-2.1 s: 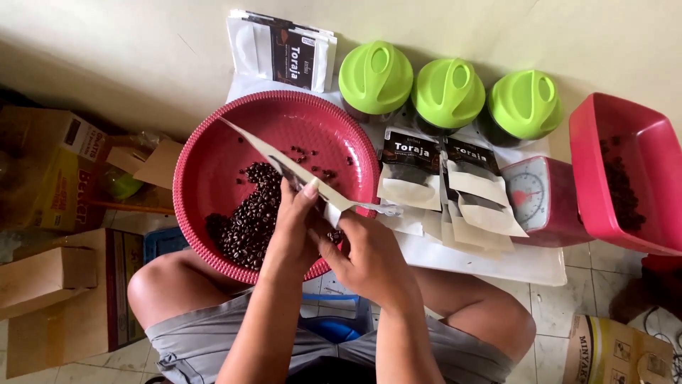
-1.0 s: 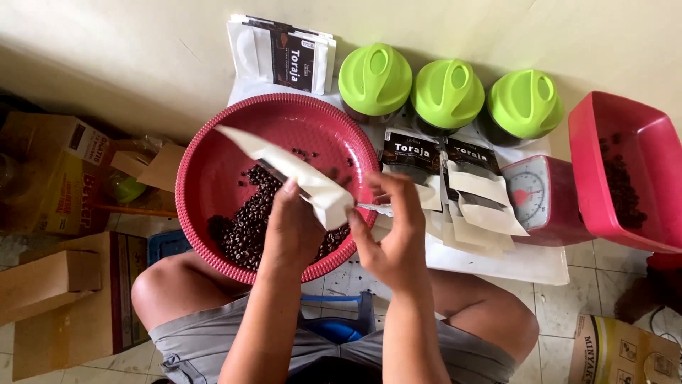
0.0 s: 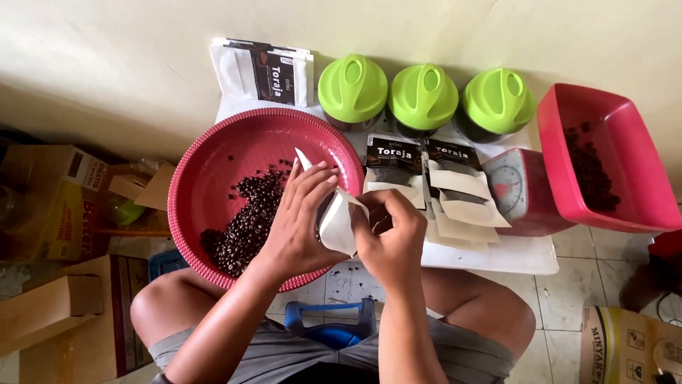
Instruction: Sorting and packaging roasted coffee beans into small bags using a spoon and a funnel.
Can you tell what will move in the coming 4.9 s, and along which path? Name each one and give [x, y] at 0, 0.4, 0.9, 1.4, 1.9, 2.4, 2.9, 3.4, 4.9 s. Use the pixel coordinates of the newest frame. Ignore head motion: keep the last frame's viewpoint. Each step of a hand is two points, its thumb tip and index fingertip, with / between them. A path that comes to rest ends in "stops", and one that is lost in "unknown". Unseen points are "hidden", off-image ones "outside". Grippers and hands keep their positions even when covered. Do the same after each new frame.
white and black Toraja coffee pouch: [331, 210] [351, 207] [379, 203] [394, 185] [401, 186] [381, 190] [347, 228] [243, 239] [214, 224]
red rectangular scale tray: [605, 158] [605, 158] [605, 158] [605, 158] [605, 158] [613, 153] [419, 156] [337, 176] [358, 164]
left hand: [362, 248]/[337, 176] [364, 247]/[353, 170] [382, 233]/[371, 161] [399, 220]/[399, 147] [419, 225]/[397, 145] [413, 236]/[372, 136] [375, 286]/[363, 174] [274, 286]/[252, 190] [258, 260]/[189, 178]
right hand: [356, 204]/[357, 202] [372, 202]/[373, 201] [412, 206]/[422, 194] [532, 211]/[560, 196] outside/[666, 215] [661, 230]/[679, 215] [454, 230]/[466, 196] [385, 197]/[376, 176] [398, 193]/[381, 174]

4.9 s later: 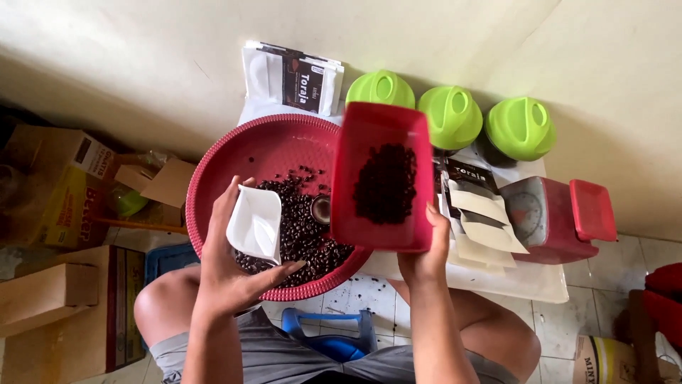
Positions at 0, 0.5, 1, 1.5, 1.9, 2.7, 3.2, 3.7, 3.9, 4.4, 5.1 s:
white and black Toraja coffee pouch: [256, 226] [272, 224] [282, 225] [285, 229] [290, 225] [296, 218] [297, 217] [295, 218] [295, 216] [297, 215] [344, 230]
red rectangular scale tray: [384, 176] [389, 177] [388, 137] [374, 131] [370, 131] [369, 131] [355, 131] [334, 135] [328, 138] [336, 141] [523, 186]
left hand: [296, 266]/[235, 178] [308, 254]/[252, 179] [322, 254]/[275, 177] [331, 250]/[290, 184] [336, 248]/[294, 180] [342, 246]/[300, 174] [341, 243]/[300, 172] [342, 241]/[298, 170] [339, 239]/[295, 169] [346, 235]/[291, 167] [379, 264]/[330, 184]
right hand: [428, 208]/[411, 188] [433, 214]/[425, 188] [427, 190]/[446, 137] [389, 198]/[425, 145] [379, 210]/[419, 152] [381, 232]/[427, 174] [371, 237]/[419, 174] [358, 245]/[414, 185] [357, 252]/[413, 186] [366, 256]/[427, 194] [525, 269]/[563, 224]

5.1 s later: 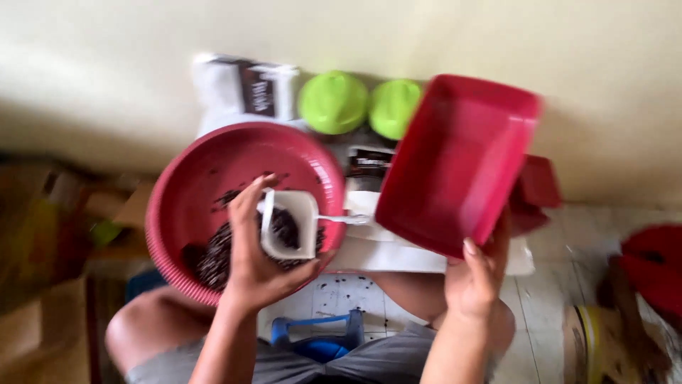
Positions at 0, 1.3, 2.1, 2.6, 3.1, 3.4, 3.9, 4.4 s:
white and black Toraja coffee pouch: [286, 225] [342, 216] [378, 233] [423, 232] [396, 238] [388, 242] [392, 240] [363, 222]
red rectangular scale tray: [458, 165] [575, 173] [564, 167] stops
left hand: [326, 255]/[265, 183] [374, 250]/[325, 173] [424, 269]/[358, 201] [315, 241]/[260, 196] [289, 240]/[232, 203] [305, 249]/[269, 204] [312, 253]/[292, 212] [380, 254]/[369, 242]
right hand: [469, 244]/[502, 197] [648, 233]/[625, 220] [402, 275]/[407, 257] [446, 253]/[437, 253] [423, 257]/[417, 269] [417, 259]/[408, 268] [421, 258]/[409, 267] [399, 239]/[392, 250]

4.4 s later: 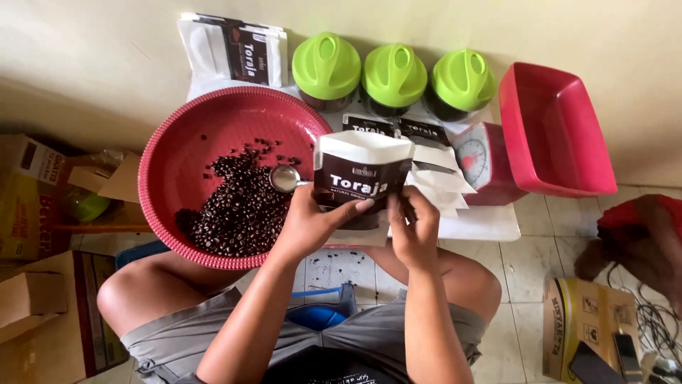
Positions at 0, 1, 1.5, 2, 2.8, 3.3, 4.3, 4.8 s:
white and black Toraja coffee pouch: [360, 177] [336, 204] [340, 217] [339, 221] [336, 219] [339, 218] [347, 214] [344, 219]
left hand: [378, 205]/[366, 196] [339, 193]/[336, 194] [343, 202]/[340, 202] [342, 205]/[337, 210] [338, 200]/[333, 205] [330, 206]/[319, 212] [326, 205]/[318, 208] [341, 210]/[329, 215]
right hand: [395, 195]/[388, 206] [340, 189]/[339, 207] [352, 197]/[348, 206] [341, 205]/[343, 209] [359, 210]/[357, 213] [365, 204]/[364, 208] [376, 206]/[373, 212] [348, 203]/[350, 211]

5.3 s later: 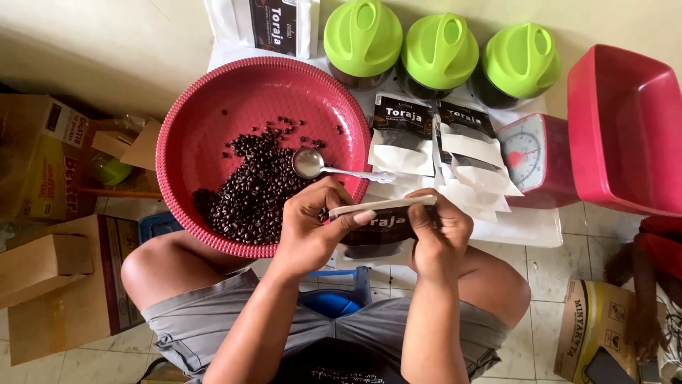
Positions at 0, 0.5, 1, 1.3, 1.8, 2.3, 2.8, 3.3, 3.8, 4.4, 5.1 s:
left hand: [370, 213]/[345, 225] [353, 204]/[347, 214] [384, 223]/[374, 220] [381, 216]/[374, 214] [360, 208]/[353, 215] [340, 197]/[358, 207] [383, 227]/[383, 226] [381, 216]/[368, 219] [366, 203]/[352, 212] [338, 194]/[341, 209] [379, 218]/[372, 213]
right hand: [413, 203]/[406, 208] [418, 203]/[406, 209] [391, 209]/[397, 215] [377, 208]/[382, 215] [405, 202]/[401, 212] [426, 202]/[418, 212] [382, 227]/[389, 226] [381, 208]/[390, 214] [404, 199]/[409, 209] [412, 200]/[406, 219] [375, 209]/[380, 216]

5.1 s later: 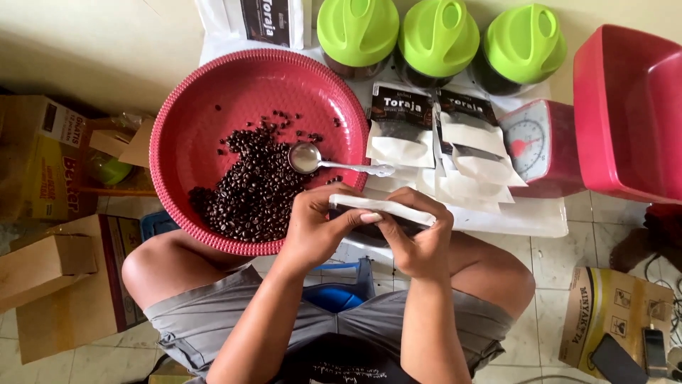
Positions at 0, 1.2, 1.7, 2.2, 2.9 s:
white and black Toraja coffee pouch: [378, 221] [373, 185] [413, 190] [403, 207] [404, 177]
left hand: [375, 215]/[368, 210] [367, 200]/[359, 193] [354, 191]/[354, 185] [341, 174]/[351, 181] [360, 181]/[359, 190]
right hand: [371, 207]/[376, 213] [397, 193]/[394, 206] [438, 197]/[435, 205] [427, 213]/[421, 220] [398, 223]/[401, 227]

